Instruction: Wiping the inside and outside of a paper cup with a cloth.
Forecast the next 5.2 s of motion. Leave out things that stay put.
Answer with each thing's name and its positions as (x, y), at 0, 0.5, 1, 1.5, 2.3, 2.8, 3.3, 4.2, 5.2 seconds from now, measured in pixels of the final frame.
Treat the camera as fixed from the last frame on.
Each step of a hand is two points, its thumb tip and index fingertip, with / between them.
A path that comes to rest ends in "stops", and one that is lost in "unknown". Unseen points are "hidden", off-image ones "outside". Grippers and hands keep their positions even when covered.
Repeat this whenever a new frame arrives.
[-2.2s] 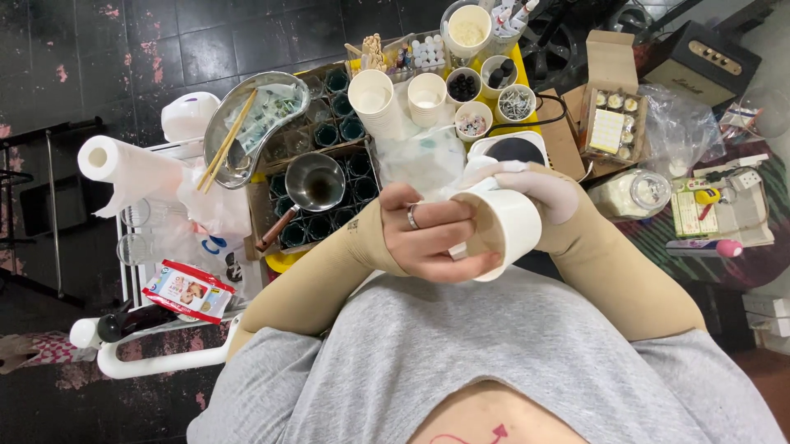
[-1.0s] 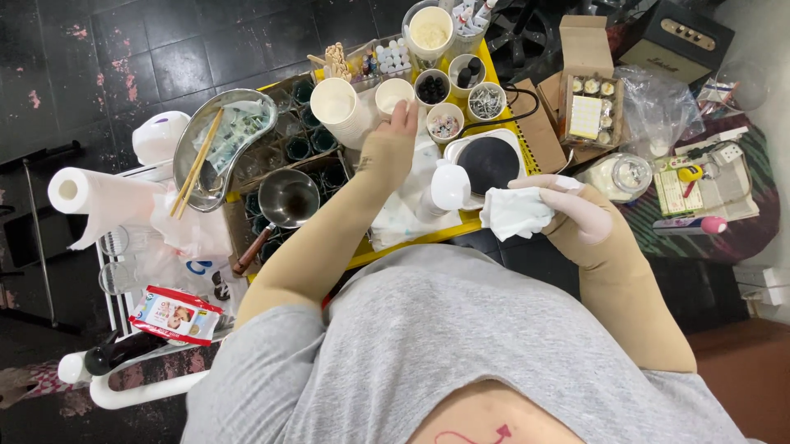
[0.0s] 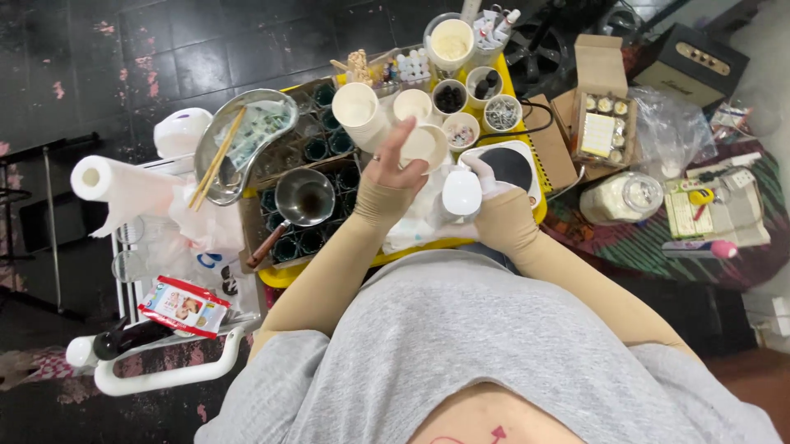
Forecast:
white wiping cloth: (464, 227) (453, 226) (458, 221) (552, 175) (432, 167) (432, 177) (440, 173) (426, 184) (429, 183)
white paper cup: (422, 147) (442, 146) (430, 144) (425, 194) (396, 182) (411, 192) (402, 203) (398, 211) (388, 191)
white-capped spray bottle: (459, 196) (454, 199) (457, 193) (473, 181) stops
left hand: (424, 178)/(423, 168) (439, 163)/(456, 151) (434, 164)/(445, 141) (437, 219)/(417, 152) (393, 162)/(395, 143) (386, 155)/(401, 155) (419, 225)/(401, 193) (411, 252)/(389, 228) (407, 205)/(386, 157)
right hand: (435, 236)/(467, 156) (433, 219)/(451, 170) (438, 230)/(465, 149) (547, 202)/(559, 147) (427, 206)/(403, 200) (439, 218)/(414, 213) (438, 212)/(413, 198) (455, 216)/(417, 186) (437, 216)/(434, 194)

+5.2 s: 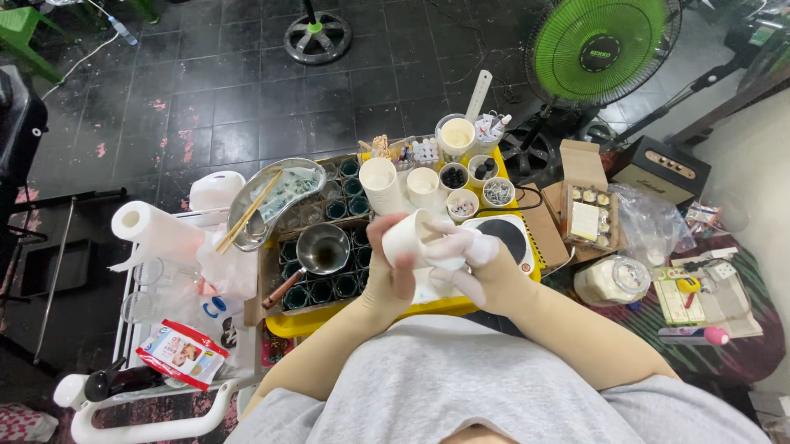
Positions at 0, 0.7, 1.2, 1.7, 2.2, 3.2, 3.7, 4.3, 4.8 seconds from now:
white wiping cloth: (434, 242) (443, 245) (457, 257) (443, 235) (477, 247) (475, 228) (521, 264) (524, 279) (499, 294)
white paper cup: (406, 241) (422, 252) (425, 255) (412, 236) (461, 286) (462, 268) (376, 150) (375, 180) (375, 180)
left hand: (415, 259)/(398, 219) (407, 226)/(429, 238) (435, 284)/(420, 233) (409, 236)/(412, 214) (455, 302)/(450, 295) (444, 271)/(448, 300) (385, 171)/(389, 167) (432, 214)/(437, 193) (426, 201)/(434, 195)
right hand: (440, 271)/(439, 251) (447, 275)/(422, 262) (464, 275)/(437, 262) (445, 282)/(423, 261) (473, 274)/(460, 268) (475, 230)/(450, 241) (540, 250)/(517, 240) (505, 274)/(514, 261) (474, 292)/(483, 245)

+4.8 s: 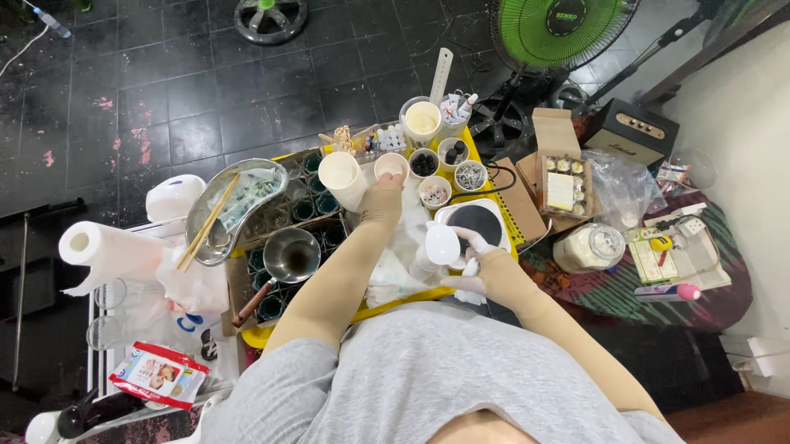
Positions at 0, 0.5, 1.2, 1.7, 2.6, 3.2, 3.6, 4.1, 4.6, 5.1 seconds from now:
white wiping cloth: (469, 284) (436, 284) (425, 279) (462, 285) (419, 274) (427, 258) (407, 263) (428, 254) (404, 272) (434, 256)
white paper cup: (391, 169) (385, 190) (402, 228) (385, 233) (377, 303) (378, 307) (366, 291) (381, 298) (371, 281) (386, 276)
white-capped spray bottle: (438, 248) (431, 258) (423, 260) (433, 260) hidden hidden hidden hidden hidden hidden
left hand: (393, 189)/(400, 181) (397, 206)/(398, 202) (407, 233)/(424, 220) (399, 238)/(385, 196) (391, 283)/(406, 248) (410, 312)/(396, 269) (381, 274)/(385, 245) (408, 304)/(400, 282) (361, 255)/(385, 239) (406, 284)/(387, 246)
right hand: (444, 285)/(449, 234) (416, 293)/(426, 221) (409, 279)/(422, 253) (440, 291)/(437, 217) (424, 273)/(417, 276) (423, 299)/(404, 297) (422, 293)/(401, 303) (415, 284)/(395, 273) (436, 276)/(414, 281) (437, 284)/(415, 272)

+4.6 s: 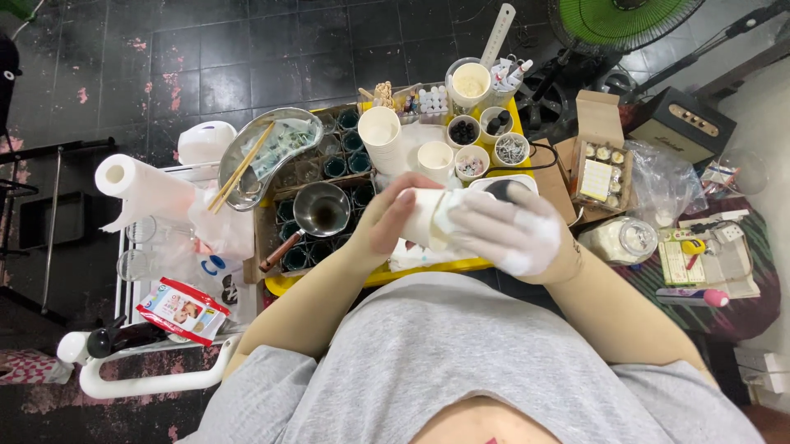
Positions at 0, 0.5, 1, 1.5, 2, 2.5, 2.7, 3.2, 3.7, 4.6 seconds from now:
white wiping cloth: (452, 217) (477, 213) (473, 220) (463, 224) (484, 203) (508, 249) (537, 237) (533, 240) (542, 255) (495, 245)
white paper cup: (423, 216) (439, 213) (448, 261) (453, 247) (489, 252) (420, 159) (372, 118) (385, 125) stops
white paper cup: (434, 158) (434, 158) (434, 158) (434, 158) (434, 158) (434, 158) (434, 158) (434, 158) (432, 157) (472, 166)
left hand: (410, 196)/(433, 186) (448, 233)/(438, 189) (445, 270)/(442, 221) (449, 243)/(468, 216) (461, 272)/(479, 284) (406, 188)/(415, 196) (384, 142)/(376, 145) (414, 147)/(399, 117) (428, 182)/(434, 173) (455, 187)/(479, 168)
right hand: (482, 226)/(461, 227) (475, 241)/(455, 226) (483, 262)/(473, 255) (476, 251)/(452, 249) (502, 211)/(471, 206) (533, 234)/(492, 231) (567, 226)/(533, 211) (562, 228)/(532, 215) (563, 233)/(546, 238) (470, 250)/(488, 186)

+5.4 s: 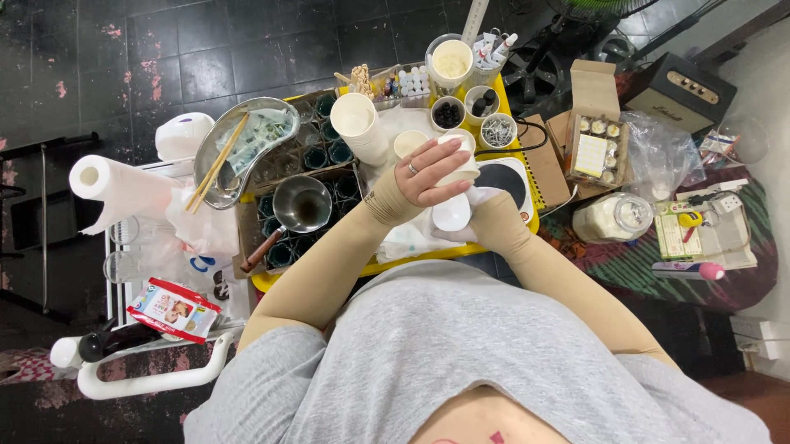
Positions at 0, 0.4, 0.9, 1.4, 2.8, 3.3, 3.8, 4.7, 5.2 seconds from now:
white wiping cloth: (457, 232) (500, 223) (488, 189) (453, 208) (460, 216) (437, 218) (456, 186) (543, 208) (519, 238)
white paper cup: (453, 162) (429, 157) (443, 201) (411, 218) (432, 272) (435, 248) (477, 238) (355, 111) (356, 113)
white-capped spray bottle: (451, 213) (463, 202) stops
left hand: (455, 179)/(469, 181) (440, 181)/(431, 138) (451, 234)/(439, 171) (434, 245)/(418, 188) (427, 276)/(422, 245) (436, 234)/(453, 221) (455, 246)/(471, 264) (375, 134)/(368, 122) (418, 172)/(423, 152)
right hand: (436, 232)/(445, 204) (488, 234)/(487, 167) (507, 200)/(513, 175) (435, 241)/(422, 234) (476, 271)/(466, 260) (460, 253)/(444, 239) (493, 188)/(462, 181) (576, 201)/(528, 187) (548, 231)/(532, 235)

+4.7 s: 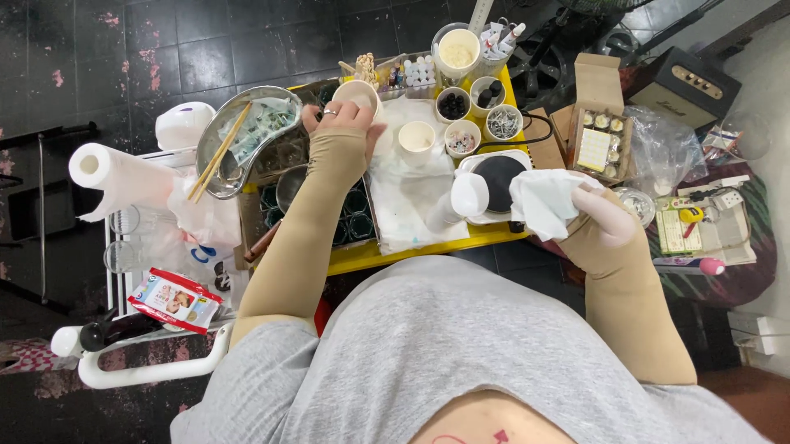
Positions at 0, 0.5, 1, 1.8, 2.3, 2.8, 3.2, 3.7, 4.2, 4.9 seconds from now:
white wiping cloth: (544, 202) (519, 232) (511, 244) (450, 222) (456, 222) (556, 201) (466, 187) (463, 193) (443, 195) (468, 173)
white paper cup: (416, 138) (416, 138) (417, 132) (426, 147) (445, 144) (419, 193) (412, 243) (395, 237) (411, 221) (356, 210)
left hand: (375, 127)/(368, 115) (417, 166)/(423, 146) (420, 163)/(415, 161) (443, 159)/(459, 151) (453, 160)/(469, 156) (442, 214)/(411, 127) (430, 205)/(453, 178) (431, 215)/(429, 173) (410, 152)/(438, 174) (436, 207)/(405, 191)
right hand: (578, 196)/(529, 181) (548, 226)/(532, 230) (531, 231)/(517, 233) (432, 219)/(447, 167) (435, 221)/(446, 186) (562, 213)/(551, 155) (462, 221)/(450, 218) (463, 225)/(441, 217) (454, 223)/(431, 226) (489, 181)/(472, 152)

